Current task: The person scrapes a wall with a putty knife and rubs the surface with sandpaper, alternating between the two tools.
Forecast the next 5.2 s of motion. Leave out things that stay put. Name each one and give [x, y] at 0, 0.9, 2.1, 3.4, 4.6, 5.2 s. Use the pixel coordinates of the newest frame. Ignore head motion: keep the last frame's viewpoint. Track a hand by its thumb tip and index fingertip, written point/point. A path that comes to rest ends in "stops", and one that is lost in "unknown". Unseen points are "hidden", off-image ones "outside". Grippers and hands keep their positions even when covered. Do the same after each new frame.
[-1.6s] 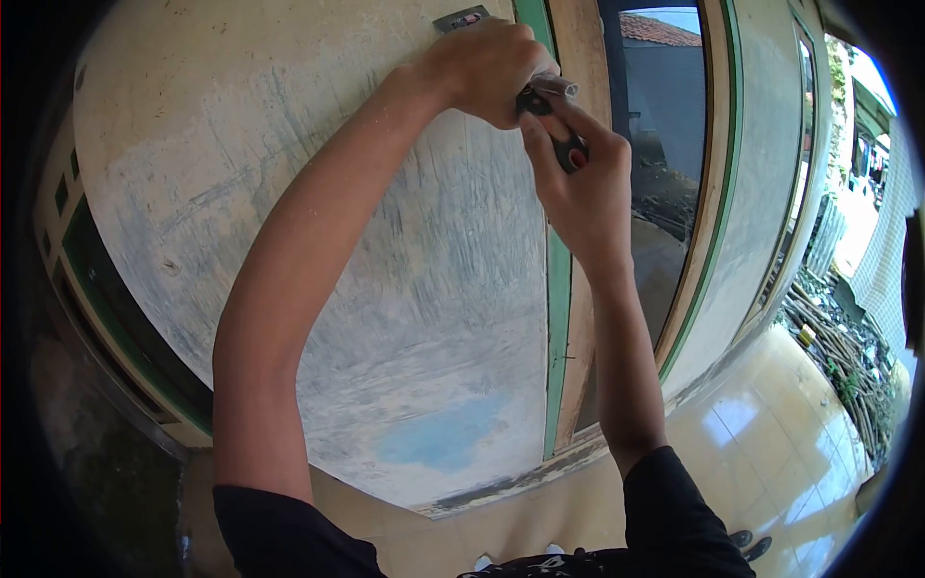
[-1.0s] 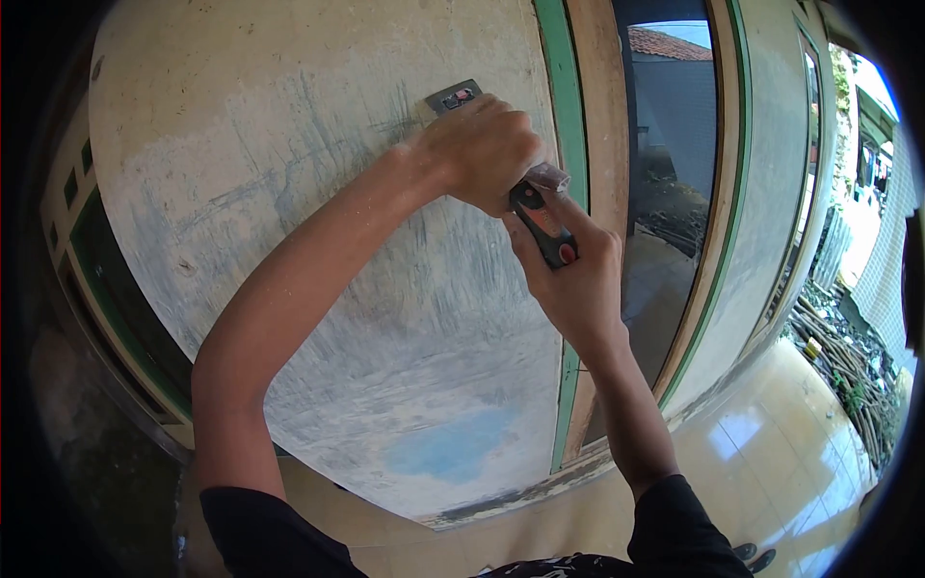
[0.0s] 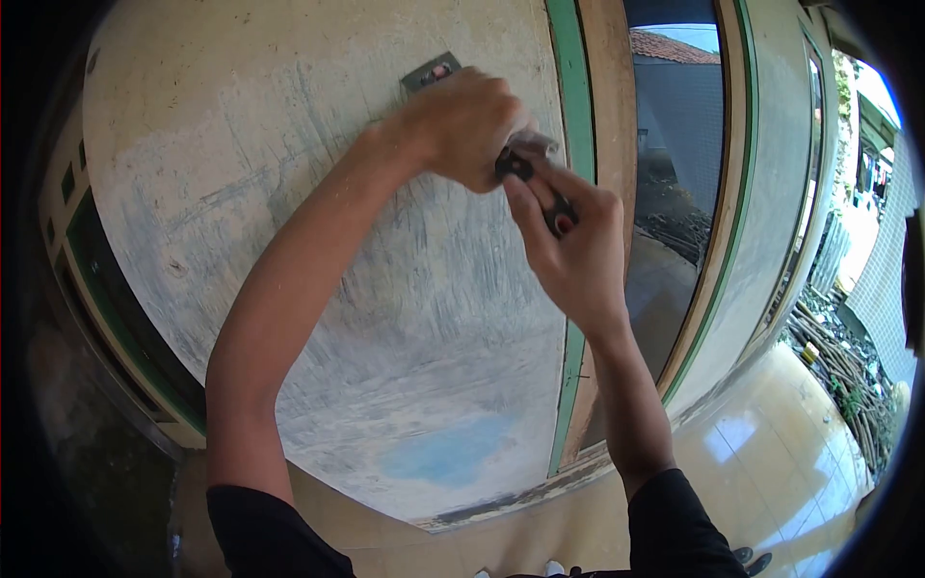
putty knife with black and orange handle: [494, 142] [457, 145] [464, 133] [478, 85] [453, 70] [442, 59]
folded reddish-brown sandpaper: [530, 143] [492, 141] [499, 129] [439, 95] [421, 89] [419, 78]
left hand: [490, 159]/[484, 147] [456, 171]/[456, 145] [481, 149]/[470, 128] [451, 66]/[508, 40] [406, 68]/[473, 62] [403, 59]/[466, 47]
right hand: [515, 180]/[523, 168] [478, 188]/[479, 169] [491, 186]/[503, 161] [500, 115]/[499, 86] [490, 91]/[493, 75] [464, 70]/[466, 75]

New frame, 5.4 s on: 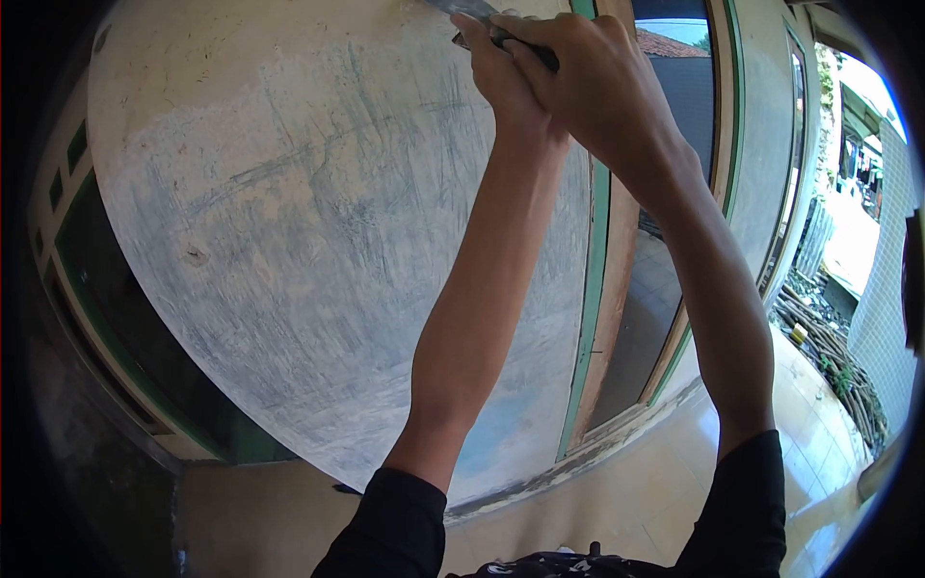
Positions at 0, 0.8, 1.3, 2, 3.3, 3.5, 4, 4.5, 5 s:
putty knife with black and orange handle: [491, 26] [504, 40] [511, 43] [537, 36] [644, 147] [642, 190] [514, 174] [409, 96] [406, 113]
folded reddish-brown sandpaper: [462, 40] [470, 48] [480, 53] [503, 38] [628, 131] [633, 172] [480, 170] [429, 76] [431, 93]
left hand: [448, 36]/[515, 30] [458, 33]/[522, 37] [467, 36]/[532, 43] [485, 26]/[541, 37] [589, 107]/[645, 127] [605, 151]/[651, 169] [458, 151]/[535, 141] [366, 77]/[430, 74] [366, 96]/[422, 89]
right hand: [524, 42]/[517, 46] [524, 63]/[528, 64] [534, 74]/[535, 72] [554, 59]/[549, 39] [669, 235]/[669, 159] [666, 280]/[660, 199] [556, 252]/[540, 172] [430, 143]/[424, 108] [425, 159]/[417, 111]

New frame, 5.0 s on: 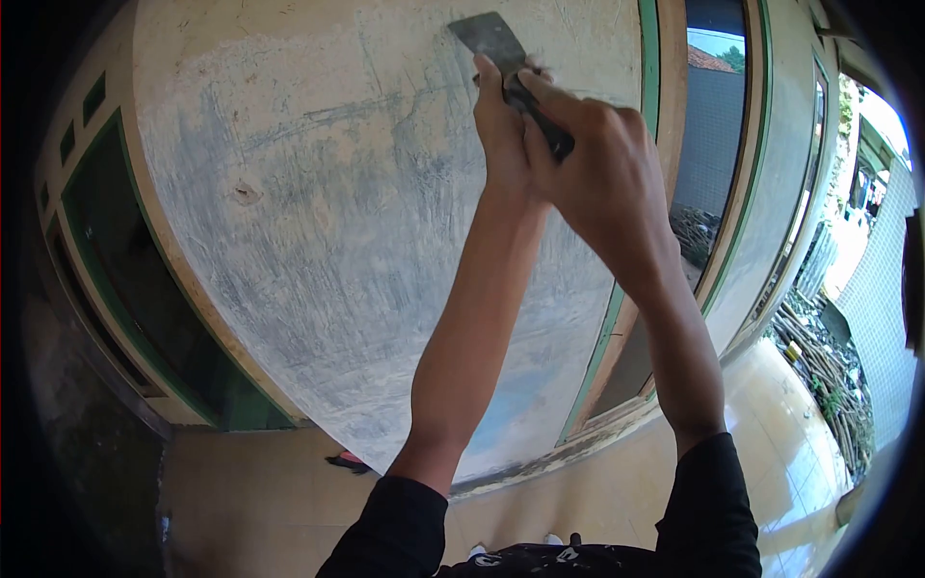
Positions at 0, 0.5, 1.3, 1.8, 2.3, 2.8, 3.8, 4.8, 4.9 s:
putty knife with black and orange handle: [515, 81] [521, 93] [517, 48] [503, 59] [481, 37] [462, 6] [476, 232] [608, 251] [607, 250]
folded reddish-brown sandpaper: [532, 69] [536, 79] [483, 55] [467, 62] [448, 43] [425, 11] [467, 244] outside outside
left hand: [466, 59]/[527, 63] [474, 60]/[533, 68] [473, 34]/[535, 35] [456, 30]/[516, 32] [438, 27]/[492, 30] outside [441, 197]/[501, 213] outside outside
right hand: [536, 124]/[532, 81] [542, 129]/[534, 90] [548, 81]/[535, 54] [526, 86]/[515, 57] [511, 73]/[501, 51] [484, 31]/[480, 18] [485, 288]/[502, 228] [619, 285]/[614, 259] [617, 286]/[611, 260]

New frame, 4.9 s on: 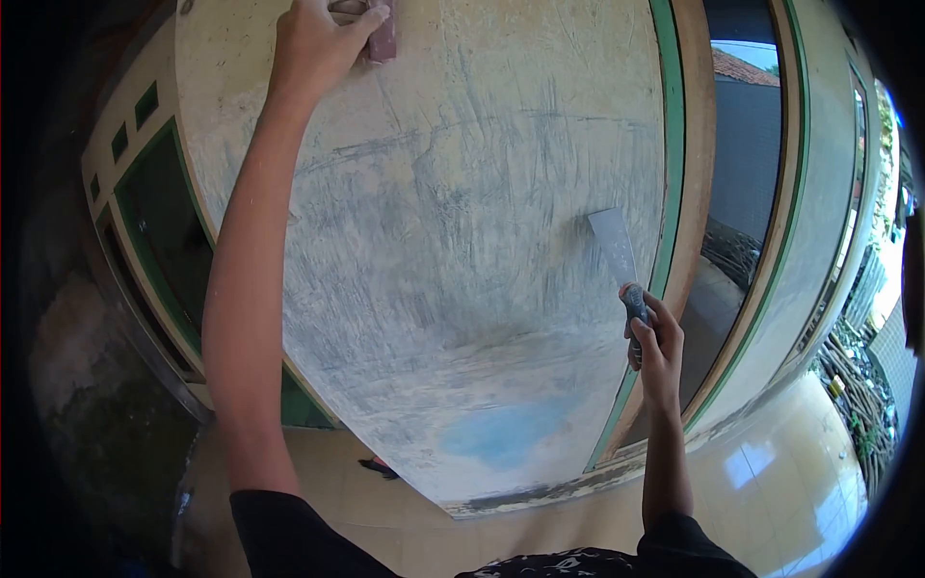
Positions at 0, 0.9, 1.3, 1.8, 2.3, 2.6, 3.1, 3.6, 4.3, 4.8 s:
putty knife with black and orange handle: [627, 282] [639, 306] [664, 293] [659, 296] [669, 301] [681, 312] [685, 303] [640, 201] [463, 110] [458, 107]
folded reddish-brown sandpaper: [382, 27] [741, 150] [388, 9] [692, 115] [590, 12] [775, 166] [579, 19] [668, 154] [417, 161] [437, 112]
left hand: [381, 9]/outside [735, 156]/[731, 144] [397, 4]/[385, 6] [694, 131]/[680, 121] [600, 24]/[588, 17] [763, 171]/[757, 161] [591, 32]/[582, 32] [636, 169]/[657, 134] [449, 151]/[437, 113] [436, 105]/[443, 76]
right hand: [634, 319]/[632, 291] [652, 341]/[647, 318] [674, 324]/[672, 291] [667, 322]/[663, 293] [679, 330]/[676, 302] [691, 339]/[689, 309] [696, 335]/[693, 304] [661, 242]/[651, 189] [486, 142]/[483, 107] [479, 147]/[486, 156]

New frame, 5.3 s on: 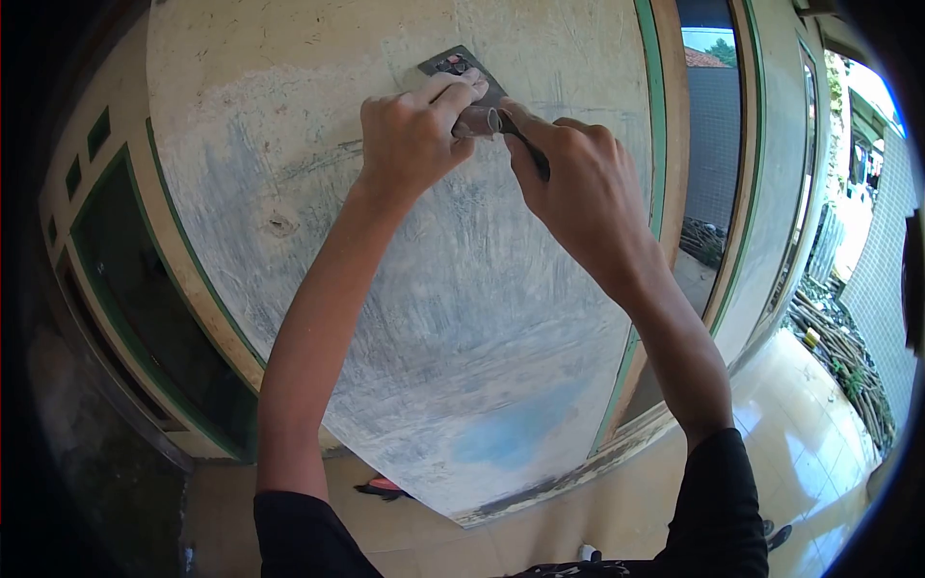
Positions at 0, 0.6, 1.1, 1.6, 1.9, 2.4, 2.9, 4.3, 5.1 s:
putty knife with black and orange handle: [493, 104] [491, 95] [477, 74] [486, 72] [491, 60] [492, 70] [486, 91] [483, 65] [498, 84]
folded reddish-brown sandpaper: [476, 121] [469, 109] [449, 98] [454, 84] [461, 65] [465, 81] [461, 105] [462, 76] [475, 93]
left hand: [463, 108]/[473, 85] [464, 95]/[473, 71] [434, 101]/[455, 61] [438, 86]/[455, 45] [435, 63]/[452, 36] [442, 84]/[460, 47] [444, 110]/[454, 68] [439, 84]/[449, 34] [455, 97]/[468, 52]
right hand: [522, 139]/[517, 112] [512, 129]/[513, 113] [502, 104]/[503, 81] [514, 98]/[511, 76] [517, 85]/[513, 62] [517, 99]/[511, 73] [512, 123]/[511, 97] [506, 94]/[503, 75] [519, 113]/[516, 98]

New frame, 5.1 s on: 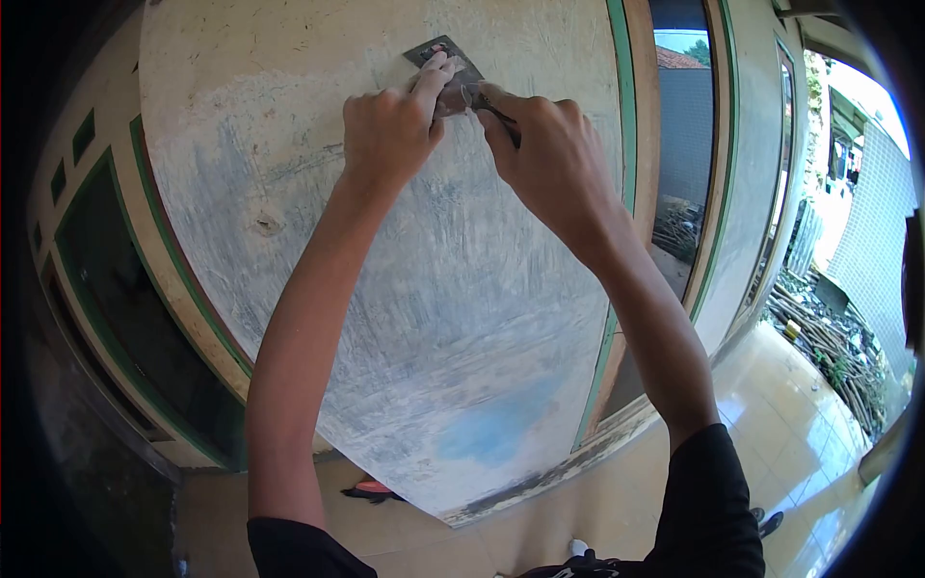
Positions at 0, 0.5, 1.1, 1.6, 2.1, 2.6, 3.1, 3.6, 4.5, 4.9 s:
putty knife with black and orange handle: [474, 90] [480, 90] [478, 93] [481, 107] [485, 91] [609, 179] [608, 190] [608, 213] [620, 266] [597, 223]
folded reddish-brown sandpaper: [452, 98] [455, 97] [457, 99] [458, 120] [455, 106] [392, 136] [412, 18] [444, 32] [609, 296] [535, 295]
left hand: [433, 101]/[447, 60] [432, 101]/[450, 64] [430, 107]/[449, 63] [441, 116]/[457, 73] [440, 115]/[453, 64] [419, 142]/[388, 146] [431, 14]/[406, 22] [482, 30]/[445, 40] [601, 314]/[608, 284] [550, 306]/[510, 302]
right hand: [493, 116]/[490, 102] [502, 116]/[495, 99] [499, 116]/[498, 111] [503, 137]/[501, 124] [512, 119]/[502, 96] [619, 199]/[619, 195] [617, 214]/[623, 226] [620, 234]/[626, 244] [635, 294]/[634, 282] [622, 253]/[617, 213]

